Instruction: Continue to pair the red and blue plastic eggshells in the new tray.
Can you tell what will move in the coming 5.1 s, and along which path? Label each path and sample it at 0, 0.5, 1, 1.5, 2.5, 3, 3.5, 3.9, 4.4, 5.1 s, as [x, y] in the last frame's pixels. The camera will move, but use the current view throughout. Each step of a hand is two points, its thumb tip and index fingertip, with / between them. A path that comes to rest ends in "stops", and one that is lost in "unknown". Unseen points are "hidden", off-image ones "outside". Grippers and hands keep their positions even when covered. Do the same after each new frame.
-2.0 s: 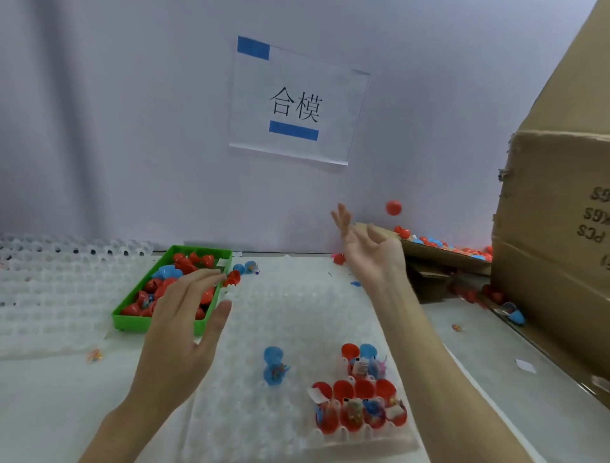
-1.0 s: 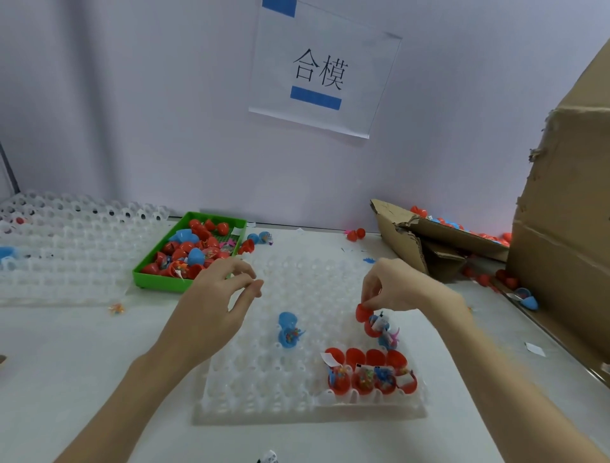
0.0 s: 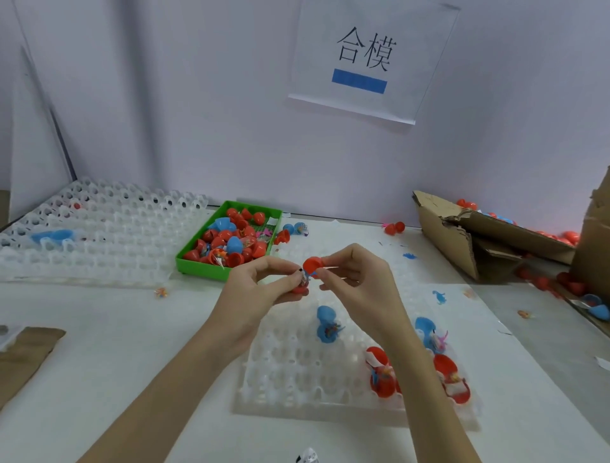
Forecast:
red plastic egg: [307, 274] [301, 270] [307, 263] [306, 261] [313, 256] [314, 253] [317, 269] [311, 265] hidden hidden
left hand: [300, 277]/[299, 273] [290, 263]/[299, 259] [294, 262]/[301, 245] [304, 265]/[303, 242] [322, 268]/[326, 240] [317, 261]/[325, 238] [314, 270]/[312, 267] [304, 252]/[310, 271] [252, 225]/[278, 251] [262, 231]/[283, 256]
right hand: [317, 271]/[324, 265] [313, 270]/[310, 256] [317, 262]/[315, 250] [317, 260]/[315, 244] [321, 254]/[289, 253] [328, 250]/[293, 248] [297, 281]/[320, 270] [301, 273]/[307, 256] [440, 188]/[421, 193] [419, 317]/[414, 315]

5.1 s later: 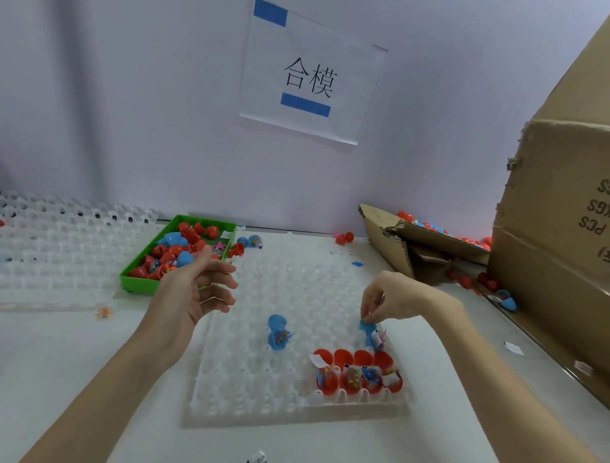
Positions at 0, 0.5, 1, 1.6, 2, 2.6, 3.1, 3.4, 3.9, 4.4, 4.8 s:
blue plastic egg: [371, 333] [308, 296] [266, 286] [259, 285] [256, 285] [260, 278] [259, 270] [258, 270] [260, 272] stops
left hand: [211, 245]/[233, 269] [300, 326]/[286, 287] [263, 290]/[258, 286] [258, 290]/[263, 273] [253, 283]/[255, 268] [259, 284]/[259, 262] [266, 283]/[265, 256] [262, 280]/[263, 252] [258, 279]/[264, 254] [262, 274]/[266, 250] [260, 274]/[270, 256]
right hand: [363, 319]/[358, 318] [314, 287]/[319, 291] [284, 273]/[284, 283] [267, 277]/[267, 271] [264, 275]/[266, 276] [274, 267]/[268, 269] [268, 265]/[242, 264] [263, 271]/[234, 271] [261, 277]/[237, 267] [269, 264]/[242, 262] [268, 266]/[243, 264]

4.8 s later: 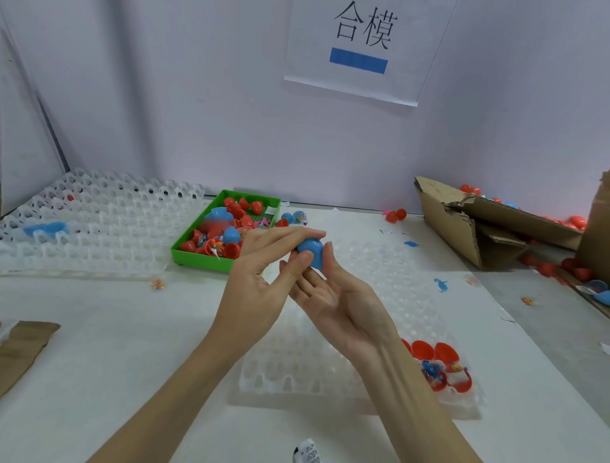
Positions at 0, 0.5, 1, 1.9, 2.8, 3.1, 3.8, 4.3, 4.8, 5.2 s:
blue plastic egg: [311, 253] [451, 144] hidden hidden hidden hidden hidden hidden hidden hidden
red plastic egg: [379, 368] [379, 368] [379, 368] [382, 365] [325, 274] [325, 267] [225, 231] [229, 227] [250, 237] [285, 252]
small white paper slip: [371, 349] [371, 349] [371, 349] [371, 349] [371, 349] [371, 349] [371, 349] [231, 297] [292, 261] [315, 236]
left hand: [309, 252]/[319, 232] [259, 227]/[274, 221] [265, 230]/[285, 246] [355, 354]/[393, 336] [270, 261]/[285, 243] [324, 268]/[313, 248] [217, 229]/[216, 224] [221, 221]/[227, 221] [241, 228]/[246, 227] [275, 248]/[280, 241]
right hand: [317, 244]/[289, 241] [438, 151]/[409, 144] [399, 305]/[396, 306] [379, 332]/[372, 331] [338, 263]/[341, 272] [335, 259]/[344, 265] [251, 285]/[243, 281] [240, 291]/[238, 287] [293, 260]/[292, 258] [322, 240]/[317, 233]

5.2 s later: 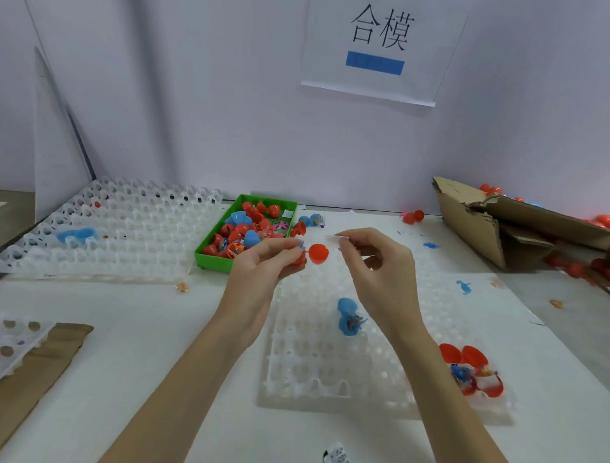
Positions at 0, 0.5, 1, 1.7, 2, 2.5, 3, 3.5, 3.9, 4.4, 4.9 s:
red plastic egg: [310, 255] [321, 265] [323, 267] [314, 260] [314, 258] [320, 255] [321, 248] stops
small white paper slip: [337, 239] hidden hidden [300, 252] hidden hidden hidden hidden hidden hidden hidden
left hand: [297, 251]/[302, 244] [319, 261]/[322, 249] [312, 258]/[319, 245] [298, 259]/[303, 251] [303, 260]/[307, 244] [312, 260]/[310, 237] [317, 254]/[318, 231] [319, 247]/[327, 227] [331, 253]/[326, 230] [324, 251]/[325, 227] [320, 255]/[317, 214]
right hand: [345, 242]/[340, 235] [330, 254]/[327, 249] [331, 254]/[324, 249] [335, 251]/[322, 248] [328, 244]/[326, 242] [319, 253]/[324, 244] [332, 236]/[327, 235] [320, 239]/[297, 238] [328, 234]/[292, 239] [328, 237]/[296, 243] [321, 248]/[305, 250]

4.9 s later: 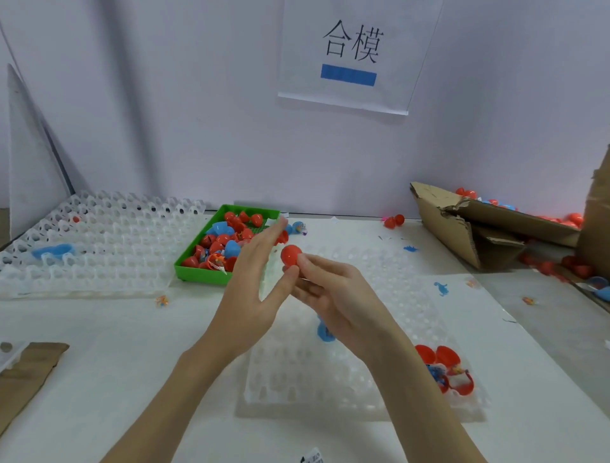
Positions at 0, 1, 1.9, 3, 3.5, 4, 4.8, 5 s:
red plastic egg: [407, 361] [407, 361] [328, 287] [303, 265] [307, 264] [302, 258] stops
left hand: [294, 264]/[291, 224] [286, 268]/[296, 277] [329, 299]/[328, 285] [298, 265]/[290, 245] [302, 276]/[303, 246] [296, 260]/[299, 236] [306, 257]/[310, 241] [311, 259]/[313, 238]
right hand: [295, 257]/[280, 260] [386, 327]/[382, 327] [336, 274]/[340, 281] [312, 261]/[309, 248] [315, 261]/[309, 248] [311, 260]/[304, 253] [315, 253]/[280, 262] [313, 254]/[282, 256]

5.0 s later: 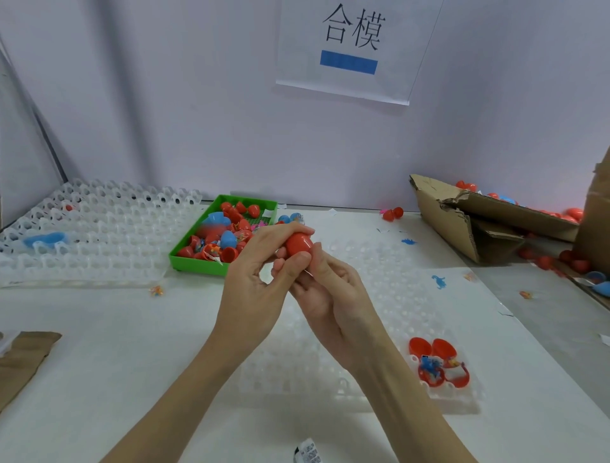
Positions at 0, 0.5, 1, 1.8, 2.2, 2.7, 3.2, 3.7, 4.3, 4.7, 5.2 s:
red plastic egg: [426, 362] [426, 362] [426, 362] [426, 362] [426, 362] [430, 364] [352, 293] [316, 277] [306, 260] [313, 251] [307, 247]
left hand: [308, 249]/[310, 228] [313, 261]/[309, 240] [309, 263]/[311, 241] [236, 220]/[264, 216] [231, 220]/[266, 235] [254, 227]/[277, 258] [353, 324]/[346, 275] [318, 289]/[316, 281] [305, 267]/[290, 245] [298, 256]/[306, 246] [301, 257]/[300, 232]
right hand: [310, 245]/[278, 247] [303, 249]/[273, 250] [305, 252]/[279, 249] [309, 249]/[296, 254] [396, 221]/[379, 226] [411, 338]/[406, 333] [356, 280]/[364, 284] [326, 263]/[328, 261] [305, 267]/[310, 248] [311, 251]/[310, 237] [315, 245]/[310, 232]

